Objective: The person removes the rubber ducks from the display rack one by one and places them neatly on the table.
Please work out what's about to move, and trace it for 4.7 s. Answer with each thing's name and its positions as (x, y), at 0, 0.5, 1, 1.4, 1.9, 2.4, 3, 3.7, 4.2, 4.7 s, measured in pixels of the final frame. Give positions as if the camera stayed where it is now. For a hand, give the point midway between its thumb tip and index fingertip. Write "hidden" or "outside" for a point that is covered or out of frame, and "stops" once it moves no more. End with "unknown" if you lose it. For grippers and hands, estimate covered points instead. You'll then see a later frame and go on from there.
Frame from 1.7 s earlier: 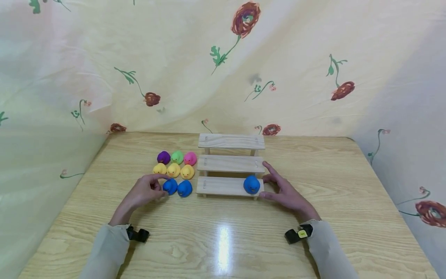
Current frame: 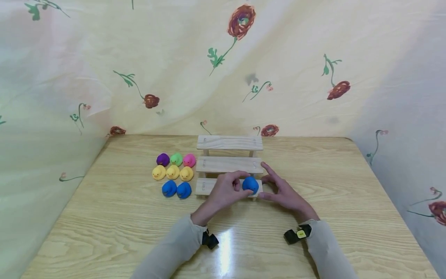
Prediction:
blue rubber duck: (250, 185) (251, 185) (251, 185) (251, 184) (251, 184) (248, 182) (232, 179) (202, 178) (182, 175) (163, 176)
left hand: (258, 184) (262, 186) (261, 185) (261, 184) (261, 184) (258, 182) (242, 180) (210, 179) (189, 176) (169, 176)

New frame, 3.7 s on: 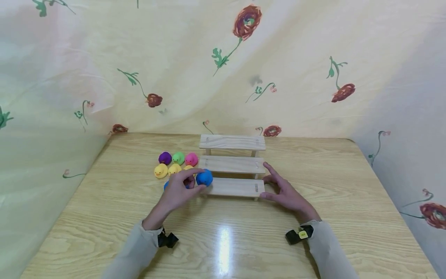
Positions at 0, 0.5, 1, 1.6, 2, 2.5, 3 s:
blue rubber duck: (204, 178) (184, 175) (165, 175) (155, 181) (156, 185) stops
left hand: (212, 180) (191, 176) (172, 176) (162, 180) (162, 184) stops

